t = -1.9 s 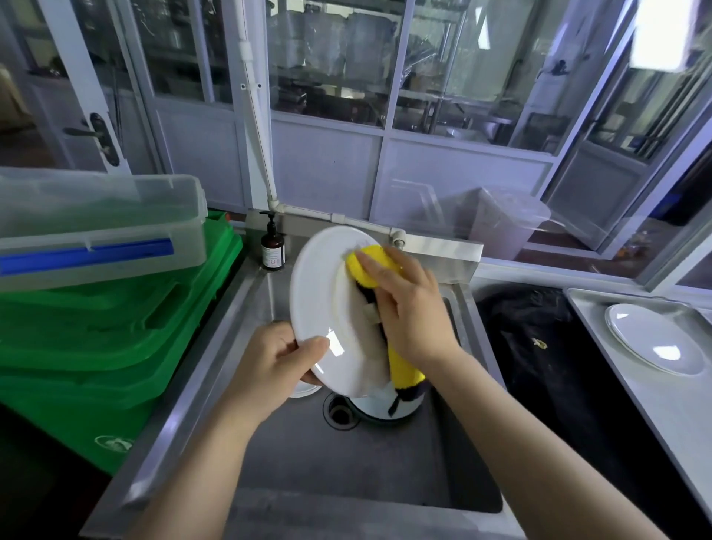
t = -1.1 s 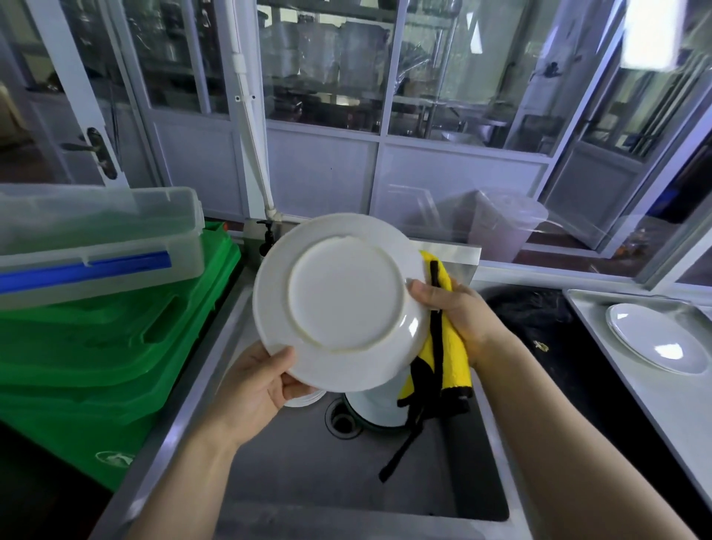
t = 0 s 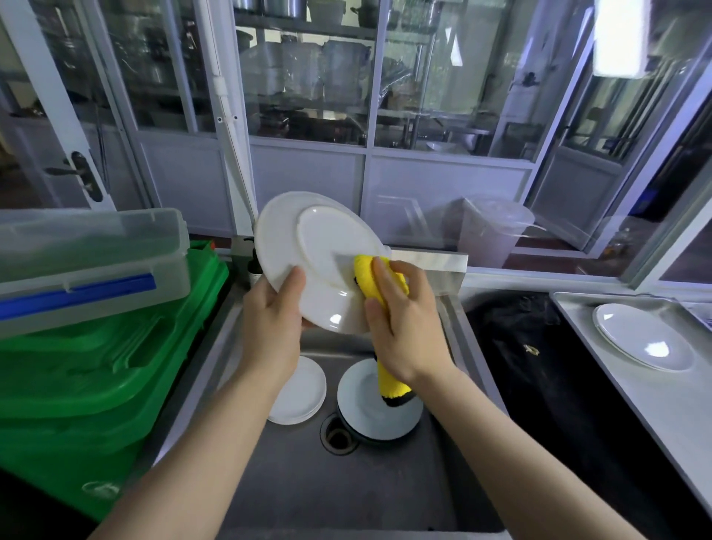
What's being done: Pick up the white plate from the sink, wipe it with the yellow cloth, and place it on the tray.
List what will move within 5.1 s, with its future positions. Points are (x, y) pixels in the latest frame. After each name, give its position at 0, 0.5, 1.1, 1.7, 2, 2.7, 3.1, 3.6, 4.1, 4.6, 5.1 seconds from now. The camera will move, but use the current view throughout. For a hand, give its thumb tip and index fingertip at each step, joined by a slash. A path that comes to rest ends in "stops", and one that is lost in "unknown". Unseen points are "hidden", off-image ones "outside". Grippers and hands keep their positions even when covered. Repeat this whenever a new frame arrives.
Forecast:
white plate: (324, 262) (334, 256) (381, 296) (341, 298) (349, 315) (360, 295) (337, 295) (382, 315) (421, 368) (406, 400) (430, 419)
yellow cloth with black trim: (384, 317) (372, 334) (403, 376) (419, 370) (397, 336) (325, 333) (330, 354) (445, 308) (483, 360) (519, 523) outside
left hand: (297, 266)/(305, 261) (336, 287)/(334, 301) (373, 354)/(373, 297) (310, 345)/(317, 316) (323, 368)/(334, 334) (334, 370)/(353, 340) (313, 318)/(324, 307) (361, 358)/(368, 332) (403, 400)/(406, 368) (386, 426)/(387, 394) (403, 437)/(410, 415)
right hand: (372, 299)/(376, 262) (373, 277)/(363, 258) (420, 313)/(412, 302) (420, 315)/(418, 324) (398, 301)/(409, 272) (332, 338)/(303, 309) (349, 360)/(314, 353) (449, 298)/(423, 273) (476, 358)/(457, 333) (515, 520)/(486, 483) (502, 456)/(487, 446)

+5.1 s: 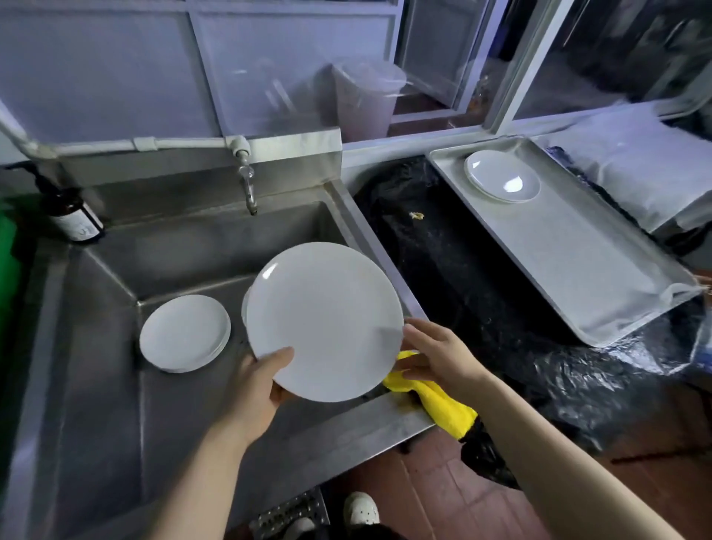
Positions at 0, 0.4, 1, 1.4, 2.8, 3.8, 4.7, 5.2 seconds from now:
white plate: (325, 322) (387, 277) (514, 186) (514, 170) (508, 175) stops
left hand: (300, 350)/(299, 328) (351, 284)/(352, 268) (414, 183)/(421, 181) (408, 193)/(413, 190) (413, 211)/(418, 204) (133, 339)/(146, 317) (129, 437)/(131, 422) (137, 445)/(138, 429)
right hand: (400, 328)/(386, 324) (437, 293)/(428, 280) (539, 211)/(535, 205) (530, 191)/(529, 189) (525, 199)/(520, 210) (306, 284)/(304, 292) (220, 340)/(232, 348) (221, 341)/(230, 346)

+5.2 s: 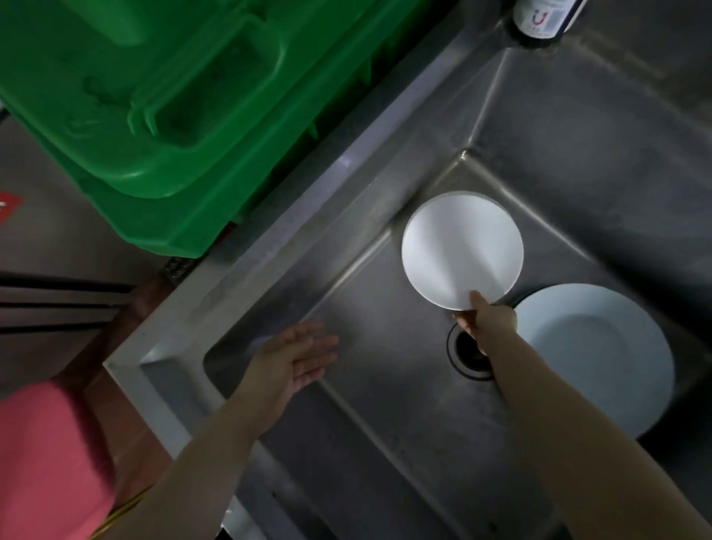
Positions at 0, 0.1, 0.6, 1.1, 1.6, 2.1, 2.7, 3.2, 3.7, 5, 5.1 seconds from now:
white plate: (463, 252) (464, 256) (459, 289) (444, 290) (302, 479) outside outside outside outside hidden hidden
left hand: (310, 340)/(323, 327) (309, 339)/(323, 326) (312, 338)/(325, 323) (332, 322)/(317, 268) (188, 379)/(146, 428) outside outside outside outside unknown
right hand: (468, 293)/(468, 306) (470, 297)/(475, 303) (466, 334)/(468, 331) (502, 345)/(496, 347) outside unknown

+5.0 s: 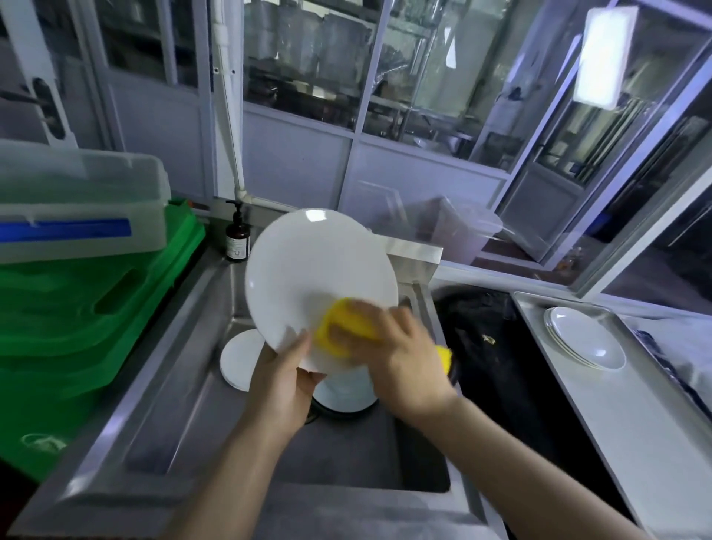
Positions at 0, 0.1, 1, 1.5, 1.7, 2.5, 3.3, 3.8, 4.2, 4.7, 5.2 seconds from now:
yellow cloth with black trim: (356, 328) (337, 366) (402, 315) (397, 318) (350, 333) (307, 346) (343, 309) (375, 317) (374, 348) (394, 348) (385, 337)
white plate: (322, 289) (317, 295) (347, 320) (348, 319) (359, 326) (325, 309) (327, 297) (346, 311) (378, 292) (335, 280) (268, 264)
left hand: (313, 326)/(315, 307) (288, 323)/(313, 312) (332, 360)/(331, 331) (340, 368)/(343, 337) (341, 370)/(342, 338) (317, 376)/(322, 333) (313, 346)/(318, 313) (329, 345)/(338, 310) (336, 339)/(351, 291) (245, 295)/(266, 282) (243, 305)/(245, 277)
right hand: (365, 346)/(332, 326) (348, 369)/(310, 357) (397, 296)/(380, 270) (404, 280)/(389, 246) (342, 300)/(315, 268) (305, 333)/(269, 311) (349, 308)/(329, 274) (371, 286)/(376, 247) (377, 267)/(377, 249) (395, 276)/(386, 256) (389, 274)/(382, 282)

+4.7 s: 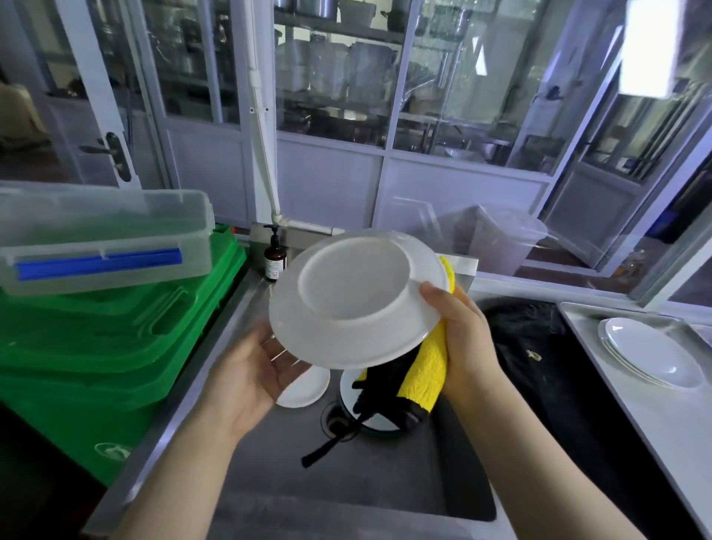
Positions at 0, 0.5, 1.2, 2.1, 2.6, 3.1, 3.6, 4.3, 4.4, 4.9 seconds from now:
yellow cloth with black trim: (414, 365) (409, 354) (363, 277) (356, 315) (304, 371) (279, 331) (273, 326) (395, 347) (408, 340) (422, 317)
white plate: (358, 298) (295, 286) (297, 288) (253, 292) (245, 283) (266, 301) (261, 302) (305, 290) (311, 292) (316, 324)
left hand: (275, 315)/(295, 303) (273, 325)/(275, 299) (287, 347)/(249, 373) (237, 338)/(233, 311) (243, 324)/(247, 296) (255, 347)/(261, 320) (237, 350)/(248, 323) (261, 342)/(276, 309) (226, 319)/(262, 309) (238, 298)/(266, 284)
right hand: (416, 294)/(408, 273) (413, 291)/(406, 299) (353, 241)/(353, 195) (346, 279)/(318, 243) (288, 342)/(251, 318) (283, 329)/(248, 307) (290, 330)/(252, 318) (376, 266)/(363, 244) (384, 263)/(369, 241) (405, 257)/(397, 266)

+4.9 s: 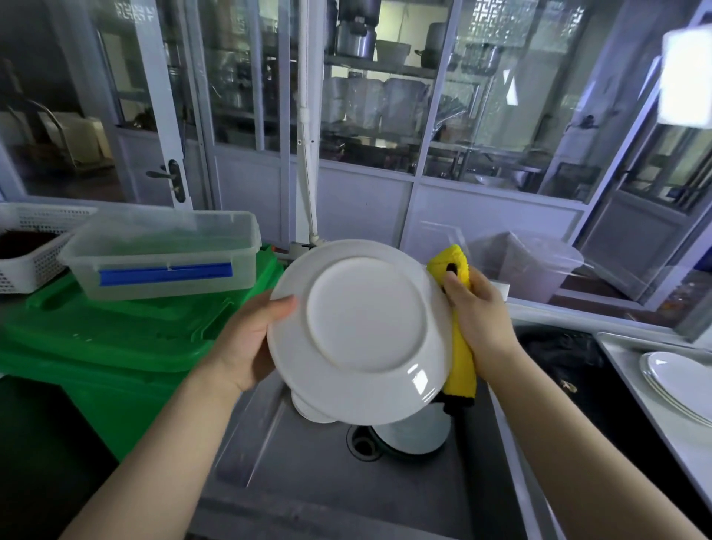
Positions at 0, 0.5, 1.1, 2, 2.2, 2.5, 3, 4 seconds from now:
yellow cloth with black trim: (457, 332) (404, 324) (422, 348) (441, 369) (448, 383) (459, 347) (404, 291) (447, 363)
white plate: (360, 332) (339, 264) (349, 275) (413, 281) (393, 290) (366, 281) (380, 297) (397, 313)
left hand: (297, 304)/(320, 294) (314, 272)/(322, 262) (341, 291)/(349, 299) (348, 254)/(328, 237) (339, 305)/(353, 286) (331, 320)/(340, 283) (363, 340)/(387, 311) (365, 341)/(369, 307)
right hand: (442, 275)/(435, 283) (391, 314)/(384, 274) (401, 299)/(396, 265) (462, 304)/(448, 284) (448, 305)/(433, 294) (471, 305)/(471, 313) (388, 257)/(391, 228) (457, 374)/(420, 360)

